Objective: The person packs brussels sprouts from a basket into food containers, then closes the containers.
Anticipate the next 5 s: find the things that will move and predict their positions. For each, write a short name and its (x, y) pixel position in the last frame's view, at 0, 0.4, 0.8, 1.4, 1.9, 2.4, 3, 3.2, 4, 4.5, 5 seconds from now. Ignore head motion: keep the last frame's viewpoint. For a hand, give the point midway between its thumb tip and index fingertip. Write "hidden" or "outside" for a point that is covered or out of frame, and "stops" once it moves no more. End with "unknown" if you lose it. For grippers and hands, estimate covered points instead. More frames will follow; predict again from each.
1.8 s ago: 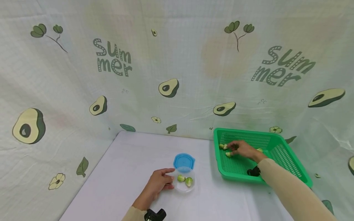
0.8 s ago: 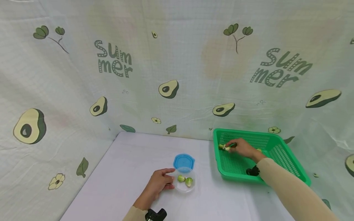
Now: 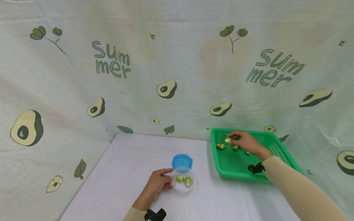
pale green brussels sprout: (228, 140) (228, 139) (225, 139) (220, 143) (210, 150) (197, 161) (186, 172) (184, 174) (181, 178) stops
right hand: (230, 141) (230, 140) (228, 140) (222, 144) (212, 152) (198, 164) (187, 174) (185, 176) (181, 181) stops

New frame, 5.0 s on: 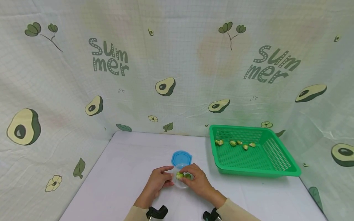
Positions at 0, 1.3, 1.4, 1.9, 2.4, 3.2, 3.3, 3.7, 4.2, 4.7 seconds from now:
right hand: (180, 179) (183, 174) (183, 173) (187, 165) (197, 157) (226, 129) (227, 127) (231, 128) (232, 133) (232, 138)

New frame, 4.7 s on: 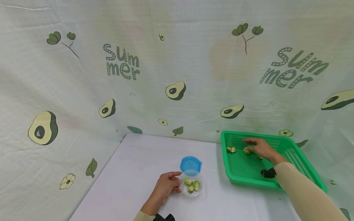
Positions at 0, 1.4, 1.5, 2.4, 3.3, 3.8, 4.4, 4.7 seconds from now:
pale green brussels sprout: (247, 152) (242, 152) (241, 152) (239, 152) (242, 144) (243, 142) (237, 146) (232, 149)
right hand: (247, 146) (245, 152) (246, 153) (243, 155) (245, 143) (247, 142) (241, 147) (235, 149)

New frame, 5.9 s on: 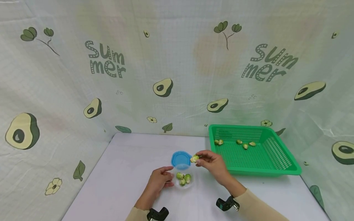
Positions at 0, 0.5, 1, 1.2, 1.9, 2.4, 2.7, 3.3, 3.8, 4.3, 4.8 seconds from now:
pale green brussels sprout: (195, 159) (187, 166) (183, 169) (182, 170) (180, 173) (178, 176) (178, 181) stops
right hand: (197, 161) (190, 167) (184, 170) (183, 170) (180, 173) (179, 175) (180, 174) (180, 172) (183, 166) (198, 154) (226, 127)

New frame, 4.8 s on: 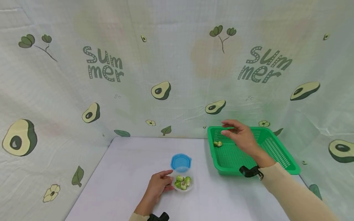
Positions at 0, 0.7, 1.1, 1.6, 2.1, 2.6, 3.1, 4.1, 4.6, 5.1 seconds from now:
pale green brussels sprout: (244, 147) (244, 147) (244, 147) (244, 147) (244, 147) (240, 148) (243, 148) (242, 152) (242, 152) (235, 148)
right hand: (224, 128) (240, 124) (243, 130) (244, 138) (244, 145) (241, 147) (244, 148) (244, 152) (244, 154) (236, 149)

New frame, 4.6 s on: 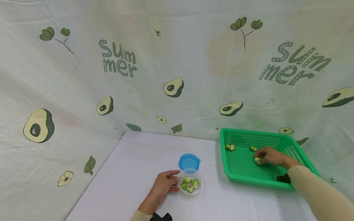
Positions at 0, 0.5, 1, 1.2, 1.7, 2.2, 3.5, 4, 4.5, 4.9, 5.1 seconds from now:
pale green brussels sprout: (258, 160) (251, 155) (245, 145) (244, 144) (242, 143) (240, 142) (231, 152) (228, 155) (223, 158) (216, 162) (208, 168)
right hand: (260, 162) (252, 155) (245, 147) (244, 145) (245, 144) (242, 143) (233, 154) (230, 157) (225, 161) (217, 165) (210, 171)

